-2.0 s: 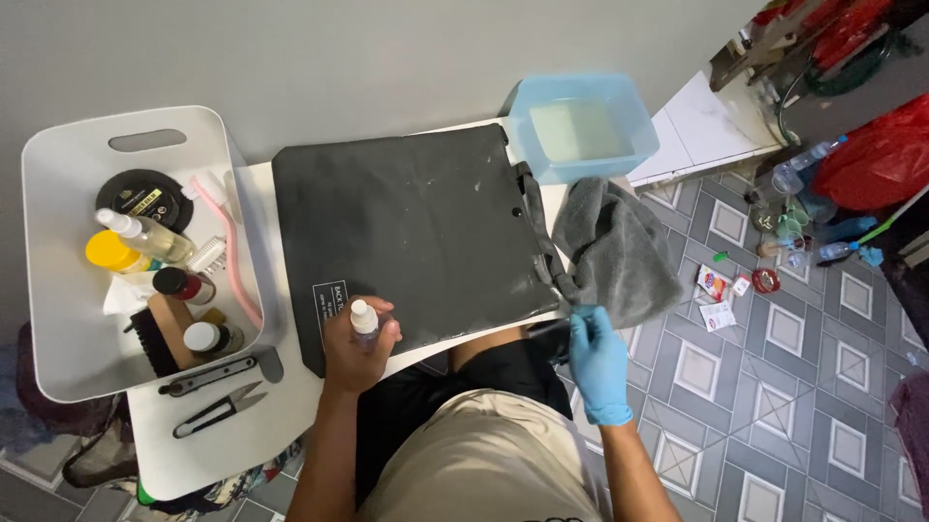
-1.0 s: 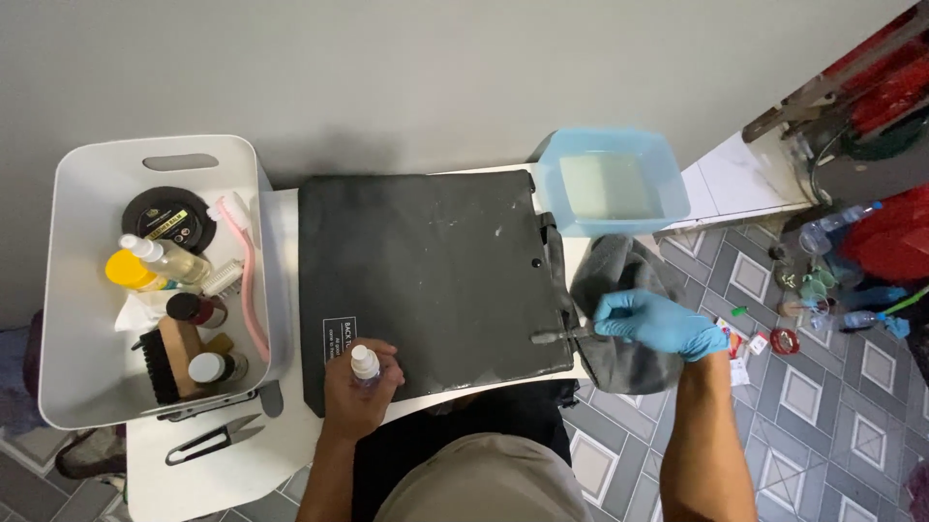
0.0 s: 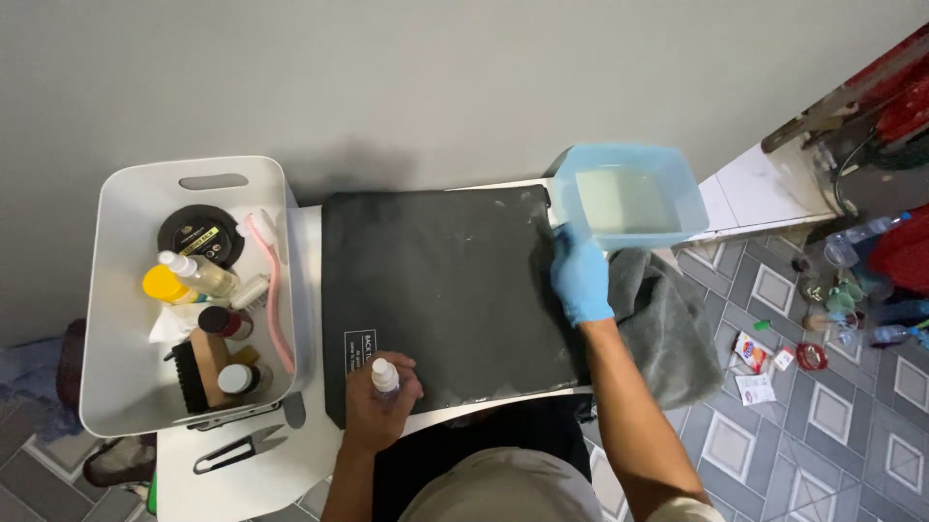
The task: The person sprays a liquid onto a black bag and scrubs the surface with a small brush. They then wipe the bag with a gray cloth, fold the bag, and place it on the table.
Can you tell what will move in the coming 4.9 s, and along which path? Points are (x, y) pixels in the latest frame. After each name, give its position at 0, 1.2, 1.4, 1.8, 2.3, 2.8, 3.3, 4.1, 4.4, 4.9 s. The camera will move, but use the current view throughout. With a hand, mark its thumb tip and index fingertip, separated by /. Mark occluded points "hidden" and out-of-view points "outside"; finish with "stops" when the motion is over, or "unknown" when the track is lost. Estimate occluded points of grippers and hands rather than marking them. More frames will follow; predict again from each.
small clear toothbrush: (553, 226) (544, 215) (484, 225) (522, 212) (478, 222) (454, 286) (524, 226) (455, 227) (430, 247) (480, 269)
right hand: (550, 250)/(543, 252) (534, 240)/(525, 235) (515, 244)/(502, 245) (529, 236)/(517, 231) (489, 238)/(478, 245) (492, 272)/(480, 284) (533, 250)/(522, 250) (471, 245)/(456, 251) (452, 266)/(442, 273) (507, 289)/(492, 294)

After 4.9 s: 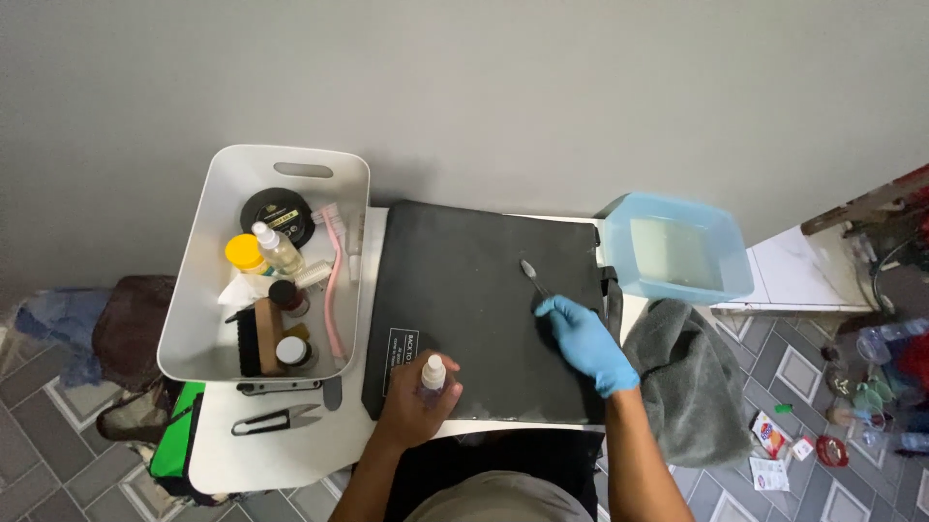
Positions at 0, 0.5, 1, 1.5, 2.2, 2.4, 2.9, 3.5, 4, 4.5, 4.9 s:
small clear spray bottle with pinkish liquid: (431, 378) (468, 354) (509, 353) (576, 333) (578, 341) (573, 345) (492, 362) (408, 369) stops
small clear toothbrush: (540, 287) (565, 304) (565, 304) (565, 304) (565, 304) (565, 304) (565, 304) (559, 286) (548, 296) (534, 339) (580, 264)
left hand: (461, 384)/(455, 376) (488, 371)/(447, 319) (510, 392)/(470, 326) (504, 415)/(512, 401) (502, 419)/(509, 413) (502, 419)/(510, 414) (510, 391)/(499, 338) (430, 385)/(427, 351) stops
right hand: (554, 313)/(538, 315) (502, 354)/(498, 315) (536, 316)/(495, 338) (561, 303)/(571, 350) (569, 294)/(580, 341) (560, 304)/(564, 353) (504, 337)/(495, 333) (573, 306)/(566, 292) (562, 315)/(552, 313) (566, 348)/(544, 337) (572, 287)/(564, 276)

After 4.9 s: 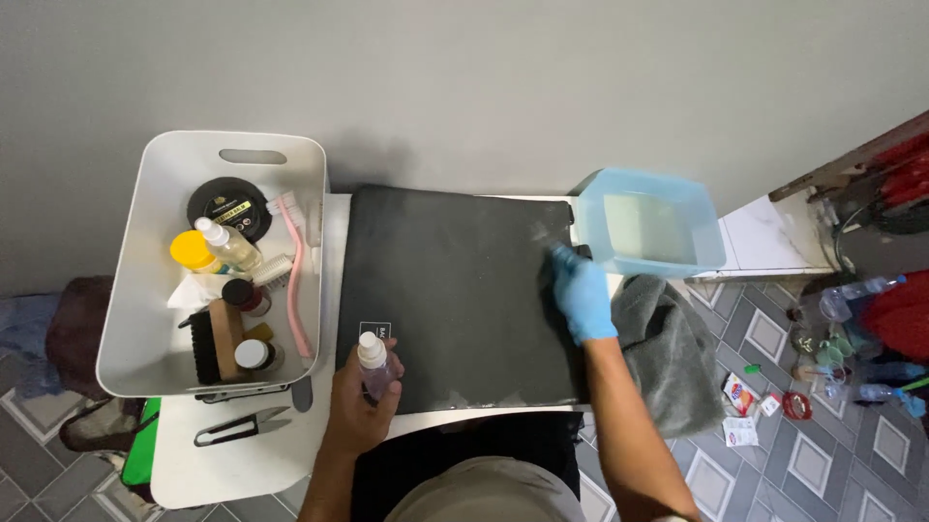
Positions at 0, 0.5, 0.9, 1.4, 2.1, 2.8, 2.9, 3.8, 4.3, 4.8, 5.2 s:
small clear spray bottle with pinkish liquid: (374, 364) (376, 363) (377, 360) (363, 388) (364, 401) (359, 398) (359, 399) (371, 379) stops
small clear toothbrush: (552, 246) (488, 258) (457, 247) (429, 239) (386, 250) (535, 274) (517, 302) (577, 270) (555, 310) (560, 372) (599, 338)
left hand: (400, 381)/(396, 346) (400, 379)/(397, 345) (400, 380)/(397, 343) (388, 398)/(388, 364) (387, 412)/(386, 378) (384, 409)/(384, 375) (386, 407)/(384, 375) (398, 393)/(397, 366) stops
right hand: (545, 269)/(536, 258) (513, 271)/(494, 256) (482, 256)/(464, 244) (448, 251)/(437, 246) (404, 250)/(409, 263) (538, 295)/(533, 305) (540, 316)/(535, 322) (573, 291)/(571, 291) (575, 329)/(570, 330) (584, 357)/(581, 359) (614, 361)/(611, 364)

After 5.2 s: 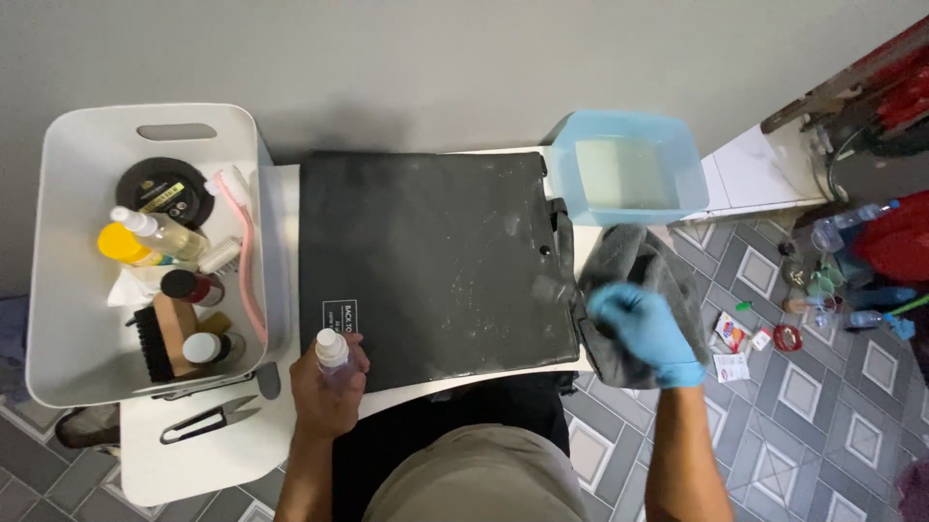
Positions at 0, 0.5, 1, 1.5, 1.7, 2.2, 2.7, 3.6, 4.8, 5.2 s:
small clear spray bottle with pinkish liquid: (334, 358) (333, 358) (333, 358) (336, 358) (334, 355) (338, 355) (340, 351) (341, 349) (185, 454) (189, 444)
small clear toothbrush: (572, 296) (574, 324) (567, 319) (508, 292) (526, 271) (506, 295) (514, 242) (529, 215) (536, 226) (521, 241)
left hand: (363, 369)/(361, 341) (362, 370)/(361, 342) (363, 369)/(361, 341) (363, 368)/(360, 341) (360, 369)/(359, 341) (362, 373)/(363, 343) (364, 369)/(363, 342) (368, 368)/(363, 337) (231, 434)/(180, 434) (225, 459)/(130, 474)
right hand: (591, 316)/(588, 321) (602, 330)/(595, 328) (593, 320)/(587, 316) (536, 290)/(531, 293) (531, 297)/(527, 294) (525, 301)/(525, 297) (526, 266)/(524, 265) (536, 240)/(536, 243) (549, 245)/(550, 242) (541, 251)/(541, 247)

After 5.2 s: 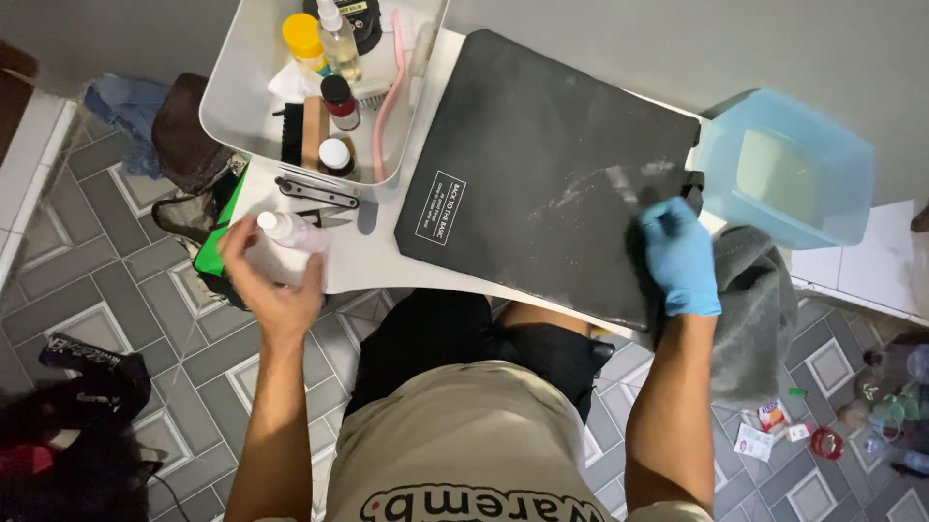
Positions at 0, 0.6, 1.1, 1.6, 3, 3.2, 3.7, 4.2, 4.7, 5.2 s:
small clear toothbrush: (636, 202) (626, 213) (667, 207) (617, 213) (503, 104) (440, 84) (430, 74) (439, 92) (439, 100) (439, 100)
gray cloth: (749, 313) (749, 313) (749, 313) (749, 313) (749, 313) (749, 313) (749, 313) (749, 313) (749, 313) (722, 310)
left hand: (321, 254)/(251, 225) (368, 253)/(393, 243) (414, 237)/(415, 215) (418, 249)/(409, 228) (436, 227)/(438, 214) (434, 229)/(438, 216) (433, 230)/(438, 216) (438, 231)/(443, 219) stops
right hand: (652, 219)/(654, 215) (648, 226)/(648, 223) (671, 232)/(667, 229) (636, 232)/(633, 225) (526, 131)/(514, 114) (474, 111)/(456, 94) (458, 105)/(442, 87) (452, 122)/(441, 105) (522, 164)/(523, 127) (722, 302)/(753, 302)

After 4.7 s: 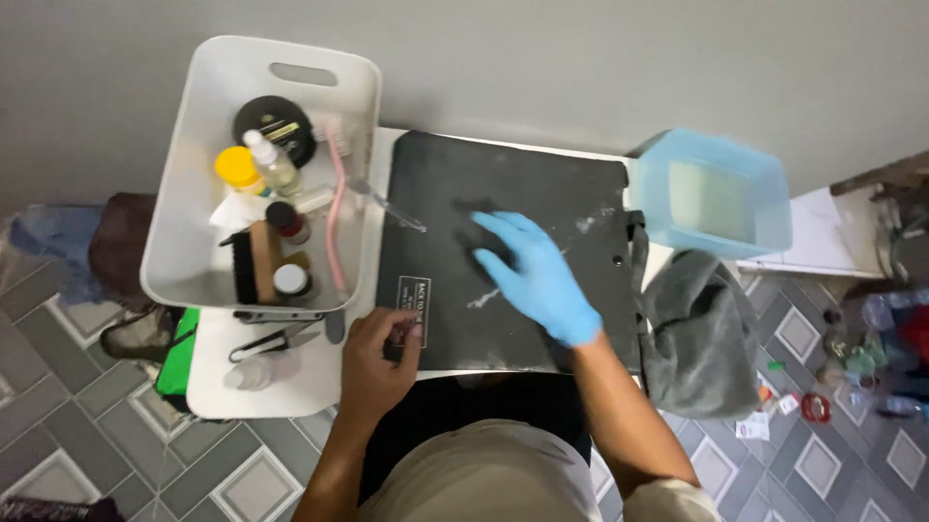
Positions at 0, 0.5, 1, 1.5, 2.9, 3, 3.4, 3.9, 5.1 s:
small clear toothbrush: (388, 206) (388, 206) (388, 206) (388, 201) (680, 155) stops
gray cloth: (700, 335) (693, 329) (740, 290) (537, 251) (538, 275) (526, 268) (561, 256) (587, 294) (510, 242)
left hand: (413, 327)/(418, 314) (419, 325)/(422, 312) (446, 322)/(442, 298) (526, 329)/(507, 314) (546, 270)/(517, 218) (557, 254)/(520, 201) (604, 229)/(608, 178) (601, 314)/(633, 265) (516, 203)/(486, 156)
right hand: (480, 250)/(474, 215) (692, 323)/(719, 316) (789, 311)/(816, 284) (406, 242)/(406, 186) (638, 244)/(647, 214) (625, 274)/(631, 242) (624, 284)/(635, 245) (636, 281)/(642, 246) (615, 290)/(609, 258)

